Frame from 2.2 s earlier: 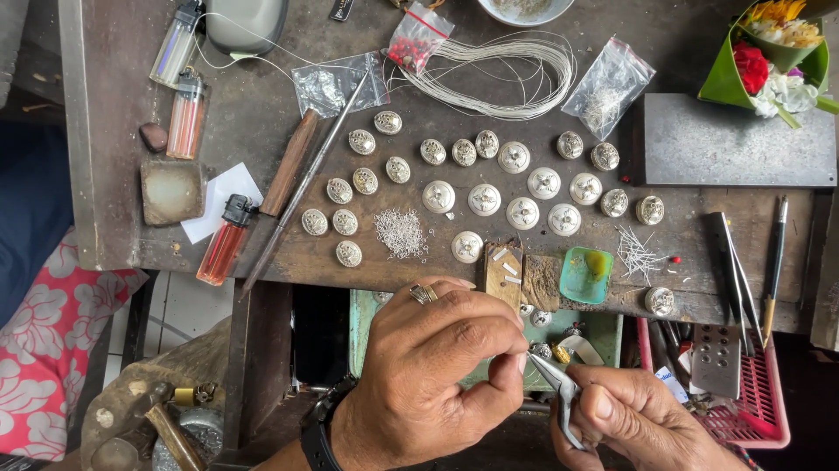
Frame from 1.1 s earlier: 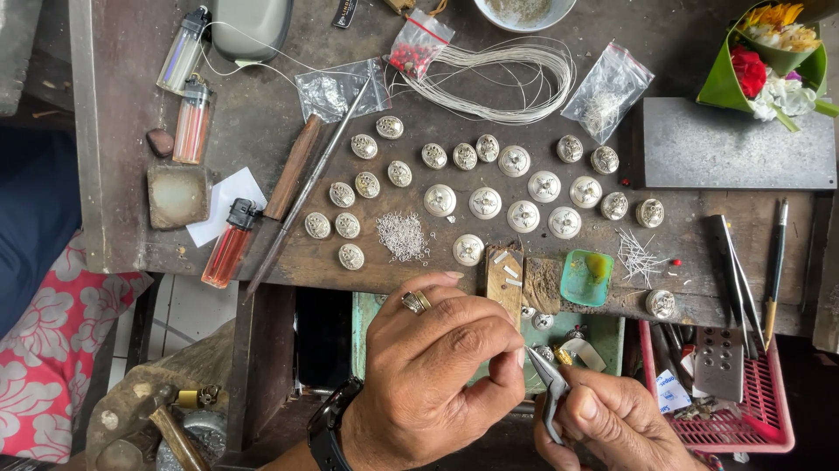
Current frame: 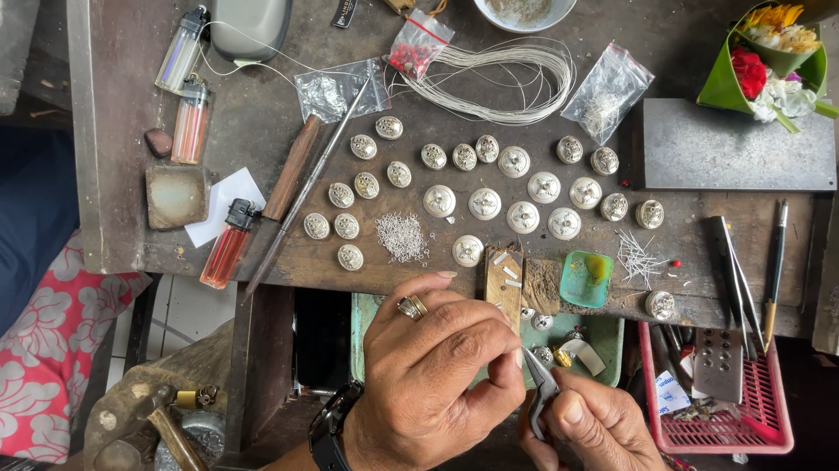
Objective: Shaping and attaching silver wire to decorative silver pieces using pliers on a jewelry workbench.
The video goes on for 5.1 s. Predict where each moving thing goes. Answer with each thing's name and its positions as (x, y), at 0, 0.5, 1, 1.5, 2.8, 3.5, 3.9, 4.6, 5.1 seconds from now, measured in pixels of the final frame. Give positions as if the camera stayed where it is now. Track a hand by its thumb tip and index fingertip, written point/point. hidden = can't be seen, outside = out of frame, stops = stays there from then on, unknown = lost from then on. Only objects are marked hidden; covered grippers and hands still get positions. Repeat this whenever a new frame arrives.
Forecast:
silver steel pliers: (545, 386) (544, 386) (552, 394) (555, 378) outside outside outside stops
dark-handled cutting pliers: hidden hidden hidden hidden outside outside outside (539, 377) (536, 379)
small piece of silver wire: (522, 348) (518, 349) (520, 366) (522, 347) hidden hidden hidden (490, 336) (487, 336)
left hand: (502, 340)/(511, 349) (504, 343)/(508, 347) (514, 360)/(514, 376) (508, 341)/(514, 352) (466, 353)/(471, 343) (519, 352)/(518, 361) (538, 358)/(531, 368) (482, 336)/(474, 347) (481, 335)/(475, 345)
right hand: (561, 405)/(544, 454) (559, 400)/(547, 461) (573, 410)/(571, 461) (560, 402)/(564, 417) outside outside outside (549, 410)/(546, 429) (544, 409)/(542, 426)

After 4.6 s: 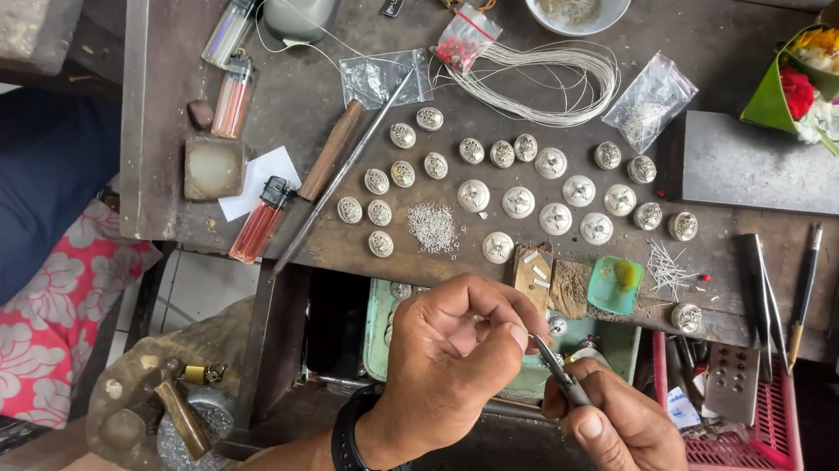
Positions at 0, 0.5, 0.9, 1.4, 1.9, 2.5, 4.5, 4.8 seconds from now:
dark-handled cutting pliers: (568, 382) (565, 384) (564, 383) (565, 382) (566, 384) (591, 385) outside outside
left hand: (520, 335)/(512, 345) (520, 333)/(513, 343) (520, 330)/(513, 340) (521, 332)/(511, 341) (522, 332)/(511, 344) (530, 335)/(523, 350) (519, 392)/(504, 385) (537, 432)/(540, 404)
right hand: (579, 416)/(570, 435) (574, 414)/(566, 433) (575, 416)/(566, 431) (575, 414)/(567, 430) (573, 415)/(559, 426) (593, 422)/(598, 436) outside outside

